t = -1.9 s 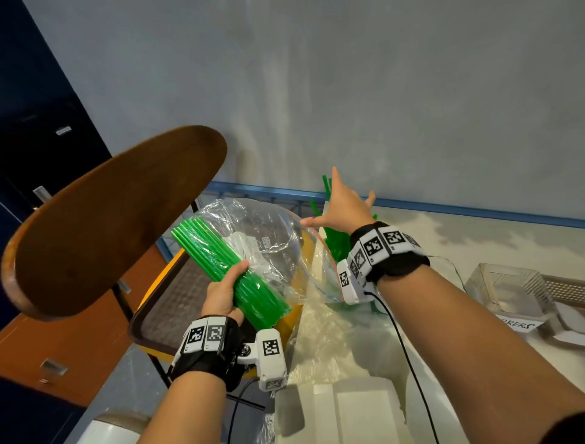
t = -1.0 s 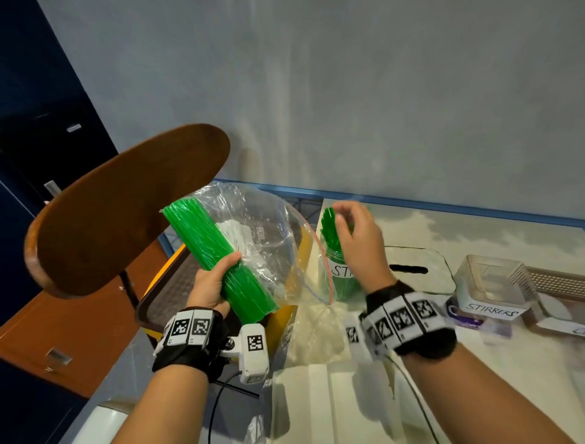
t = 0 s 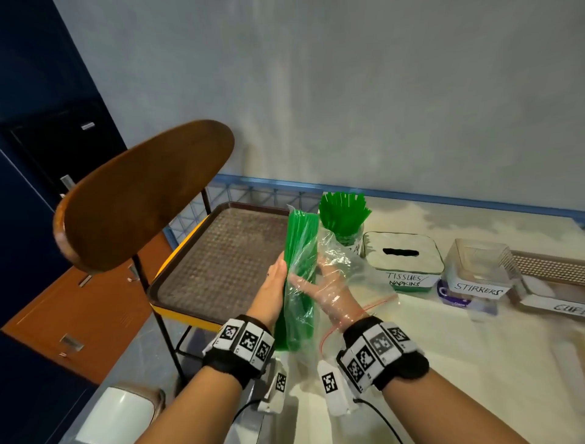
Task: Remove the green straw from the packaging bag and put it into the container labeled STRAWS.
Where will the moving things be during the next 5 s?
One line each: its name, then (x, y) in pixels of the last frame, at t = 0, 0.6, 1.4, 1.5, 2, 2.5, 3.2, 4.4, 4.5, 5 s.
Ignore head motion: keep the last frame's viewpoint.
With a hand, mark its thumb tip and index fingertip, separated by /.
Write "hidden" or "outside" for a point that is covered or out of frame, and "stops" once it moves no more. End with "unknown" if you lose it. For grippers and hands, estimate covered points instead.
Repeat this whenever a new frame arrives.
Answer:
bundle of green straws: (299, 275) (348, 262) (384, 248) (390, 241) (371, 244) (374, 247) (393, 236) (425, 264) (430, 269) (484, 200)
clear zip bag for straws: (327, 279) (363, 275) (379, 271) (384, 269) (384, 267) (385, 266) (400, 257) (290, 233) (279, 238) (320, 339)
left hand: (288, 252)/(302, 247) (314, 280)/(314, 281) (335, 261)/(335, 265) (331, 264)/(331, 266) (339, 258)/(342, 264) (331, 253)/(332, 258) (343, 263)/(343, 268) (268, 245)/(273, 232) (254, 255)/(258, 244) (309, 314)/(323, 314)
right hand: (283, 273)/(293, 254) (345, 252)/(345, 249) (351, 260)/(349, 260) (360, 257)/(356, 256) (350, 269)/(349, 261) (345, 267)/(348, 264) (362, 262)/(362, 256) (428, 310)/(423, 276) (440, 318)/(434, 286) (448, 254)/(453, 233)

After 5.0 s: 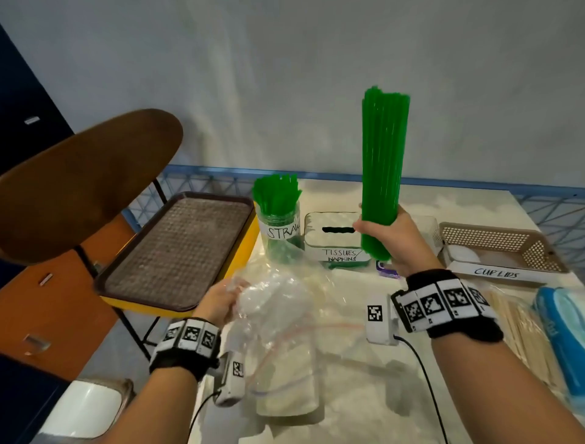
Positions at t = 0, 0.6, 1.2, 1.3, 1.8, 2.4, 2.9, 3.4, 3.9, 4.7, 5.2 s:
bundle of green straws: (383, 172) (296, 179) (275, 194) (282, 187) (326, 158) (294, 164) (289, 178) (285, 178) (278, 205) stops
clear zip bag for straws: (285, 320) (306, 344) stops
left hand: (241, 291)/(252, 290) (264, 222)/(235, 200) (296, 193)/(290, 179) (301, 190)/(293, 166) (286, 212)/(247, 174) (285, 208)/(265, 170) (284, 213)/(274, 181) (283, 205)/(280, 181) (281, 214)/(276, 186) (278, 213)/(264, 182) (267, 222)/(251, 218)
right hand: (352, 224)/(362, 205) (281, 227)/(289, 206) (255, 219)/(269, 199) (264, 207)/(276, 191) (295, 174)/(305, 171) (275, 176)/(288, 170) (275, 191)/(294, 179) (261, 204)/(288, 176) (261, 204)/(284, 180) (276, 204)/(295, 185) (308, 206)/(312, 199)

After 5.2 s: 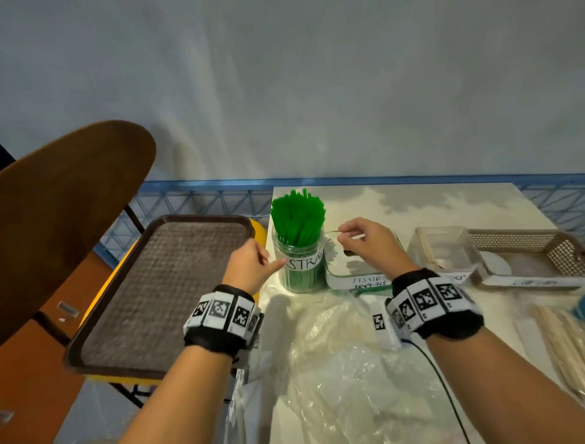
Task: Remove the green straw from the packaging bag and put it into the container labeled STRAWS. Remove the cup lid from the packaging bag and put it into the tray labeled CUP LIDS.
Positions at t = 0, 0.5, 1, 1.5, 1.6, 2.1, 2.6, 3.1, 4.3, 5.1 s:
clear zip bag for straws: (356, 380) (358, 402) (395, 333) (428, 278) (433, 285) (394, 303) (400, 313) (466, 383) outside outside
left hand: (287, 259)/(267, 255) (324, 347)/(316, 345) (355, 309)/(351, 293) (384, 287)/(371, 263) (379, 287)/(381, 288) (314, 273)/(316, 274) (335, 295)/(331, 277) (395, 359)/(411, 338) outside outside/(457, 443)
right hand: (338, 236)/(339, 226) (368, 346)/(379, 315) (439, 262)/(428, 273) (539, 247)/(528, 251) (570, 242)/(530, 246) (486, 291)/(508, 261) (499, 314)/(499, 304) outside/(568, 355) outside/(464, 438) outside/(523, 424)

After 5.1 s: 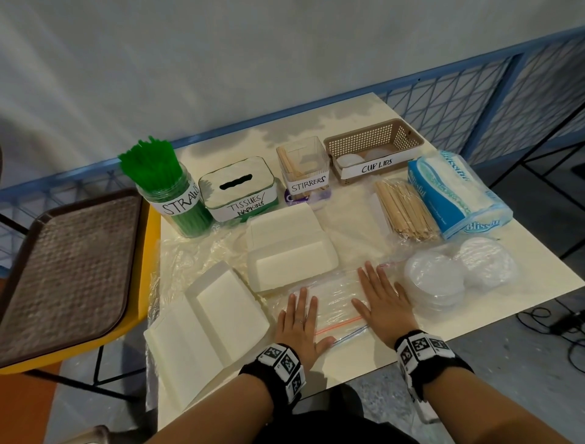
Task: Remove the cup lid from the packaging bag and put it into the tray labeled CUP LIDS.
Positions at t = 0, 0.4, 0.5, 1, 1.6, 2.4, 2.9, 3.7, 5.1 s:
clear zip bag for straws: (336, 307) (336, 307) (341, 305) (343, 316) stops
clear zip bag for cup lids: (459, 273) (459, 273) (459, 273) (464, 276) (467, 267) (318, 201) (352, 177) (360, 197) hidden
stack of white cup lids: (485, 262) (485, 262) (485, 262) (482, 254) (477, 244) (307, 165) (338, 159) hidden hidden
stack of white cup lids: (434, 279) (434, 279) (434, 279) (459, 284) (466, 281) (324, 221) (375, 187) (420, 215) (453, 156)
left hand: (334, 335)/(313, 293) (322, 321)/(310, 295) (329, 308)/(317, 290) (450, 296)/(428, 250) (446, 289)/(440, 240) (308, 184)/(328, 191) (318, 155)/(331, 176) (361, 175)/(352, 181) unknown
right hand: (359, 299)/(364, 266) (351, 293)/(368, 264) (355, 289)/(363, 260) (475, 253)/(501, 235) (540, 223)/(502, 237) (335, 185)/(357, 161) (369, 158)/(367, 158) (374, 176)/(362, 181) unknown

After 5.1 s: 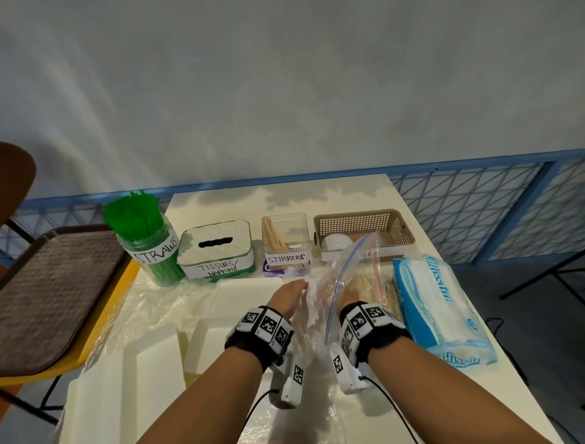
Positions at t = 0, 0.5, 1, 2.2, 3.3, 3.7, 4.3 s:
clear zip bag for cup lids: hidden (337, 294) (329, 287) (340, 306) stops
stack of white cup lids: hidden hidden (311, 284) (304, 224) (356, 207) (340, 229) (337, 228)

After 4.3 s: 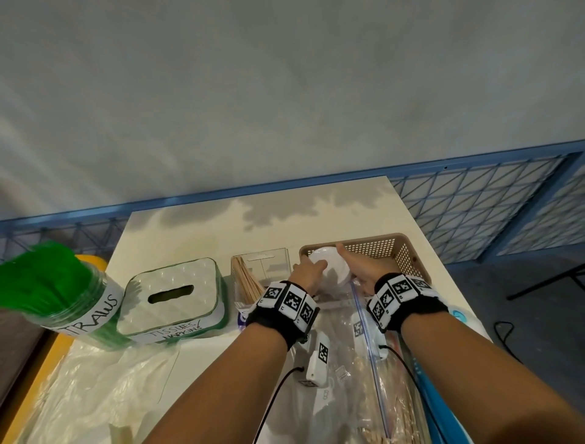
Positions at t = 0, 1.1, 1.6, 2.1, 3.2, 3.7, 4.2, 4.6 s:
clear zip bag for cup lids: (343, 362) (322, 371) (311, 367) (316, 380) (327, 412) (327, 406) (326, 399) (308, 395)
stack of white cup lids: (330, 268) (329, 284) stops
left hand: (329, 260)/(315, 260) (271, 362)/(241, 341) (263, 376)/(253, 370) (273, 377)/(258, 364) (296, 392)/(288, 385) unknown
right hand: (341, 246)/(344, 259) (383, 349)/(381, 358) (330, 396)/(336, 374) (308, 389)/(312, 408) unknown

